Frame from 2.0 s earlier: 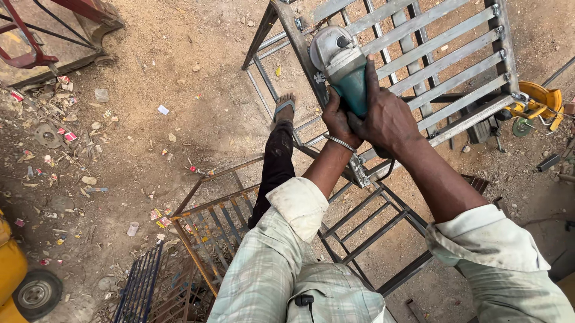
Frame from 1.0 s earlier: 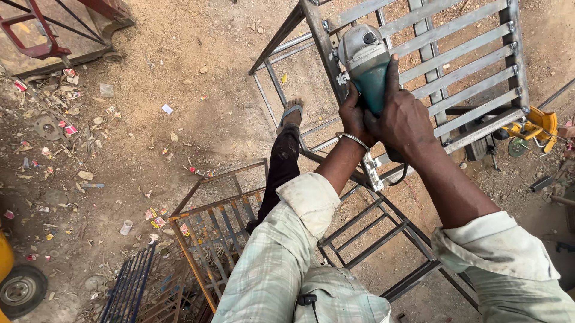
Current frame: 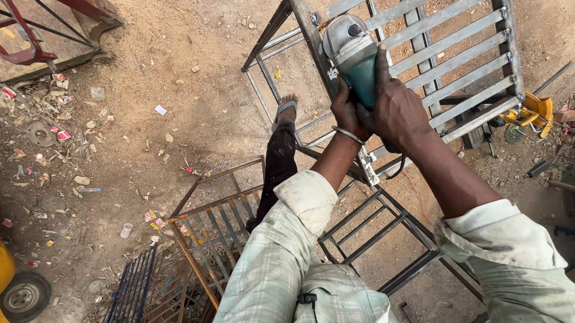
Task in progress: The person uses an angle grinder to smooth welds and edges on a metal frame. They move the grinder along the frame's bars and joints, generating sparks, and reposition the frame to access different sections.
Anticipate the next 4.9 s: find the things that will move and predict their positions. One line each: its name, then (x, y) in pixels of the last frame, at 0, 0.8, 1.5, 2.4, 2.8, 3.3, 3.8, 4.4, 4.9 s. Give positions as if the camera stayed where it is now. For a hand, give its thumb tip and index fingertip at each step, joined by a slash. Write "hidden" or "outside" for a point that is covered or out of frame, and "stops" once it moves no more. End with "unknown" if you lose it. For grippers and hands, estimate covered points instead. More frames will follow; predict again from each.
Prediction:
teal and silver angle grinder: (357, 63) (365, 63) (355, 61) (357, 49) (353, 43) (348, 45) (346, 46) (344, 36) (347, 40)
left hand: (337, 78)/(364, 68) (339, 79)/(362, 69) (335, 79)/(359, 66) (334, 59)/(360, 50) (332, 58)/(358, 47) (327, 60)/(354, 49) (325, 59)/(351, 48) (326, 58)/(356, 46) (327, 56)/(355, 43)
right hand: (361, 106)/(393, 45) (359, 106)/(393, 46) (361, 106)/(388, 43) (360, 91)/(393, 25) (359, 89)/(390, 22) (358, 92)/(381, 23) (356, 90)/(378, 22) (356, 87)/(379, 16) (357, 87)/(381, 16)

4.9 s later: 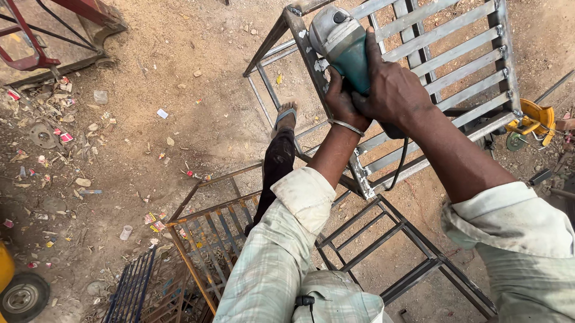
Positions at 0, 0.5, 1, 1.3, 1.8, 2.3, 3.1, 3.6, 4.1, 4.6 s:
teal and silver angle grinder: (347, 52) (350, 50) (351, 51) (346, 57) (353, 58) (348, 43) (327, 36) (337, 37) (331, 35) (324, 36)
left hand: (327, 68)/(355, 55) (330, 68)/(362, 56) (332, 70)/(364, 58) (330, 73)/(359, 60) (331, 76)/(361, 63) (328, 60)/(353, 47) (308, 56)/(332, 41) (313, 53)/(341, 42) (313, 55)/(345, 44) (305, 56)/(337, 43)
right hand: (356, 97)/(379, 29) (356, 96)/(381, 27) (356, 98)/(385, 31) (355, 101)/(381, 36) (356, 105)/(384, 38) (357, 93)/(386, 23) (341, 87)/(360, 12) (343, 87)/(371, 14) (340, 88)/(369, 14) (335, 87)/(358, 14)

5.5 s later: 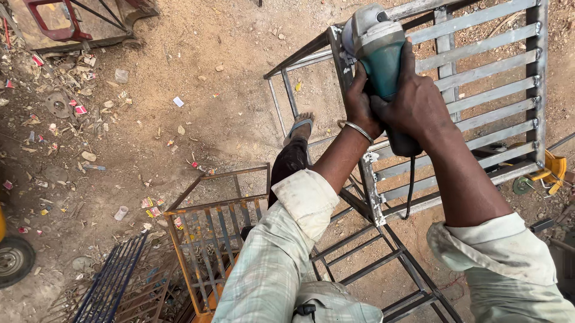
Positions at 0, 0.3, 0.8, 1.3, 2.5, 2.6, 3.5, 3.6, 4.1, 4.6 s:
teal and silver angle grinder: (381, 56) (370, 57) (378, 64) (462, 257) (477, 278) (481, 280) (491, 290) (491, 292) (494, 299) (491, 304)
left hand: (352, 66)/(380, 62) (349, 70)/(376, 61) (353, 77)/(380, 71) (459, 279)/(458, 255) (486, 295)/(483, 261) (488, 298)/(487, 262) (499, 312)/(498, 275) (499, 317)/(499, 279) outside/(502, 286) outside/(500, 288)
right hand: (371, 102)/(415, 39) (369, 104)/(411, 43) (376, 118)/(413, 58) (429, 285)/(474, 261) (411, 312)/(411, 306) (411, 310)/(409, 303) (417, 314)/(415, 308) (419, 310)/(416, 305) (412, 316)/(410, 310) (406, 317)/(406, 311)

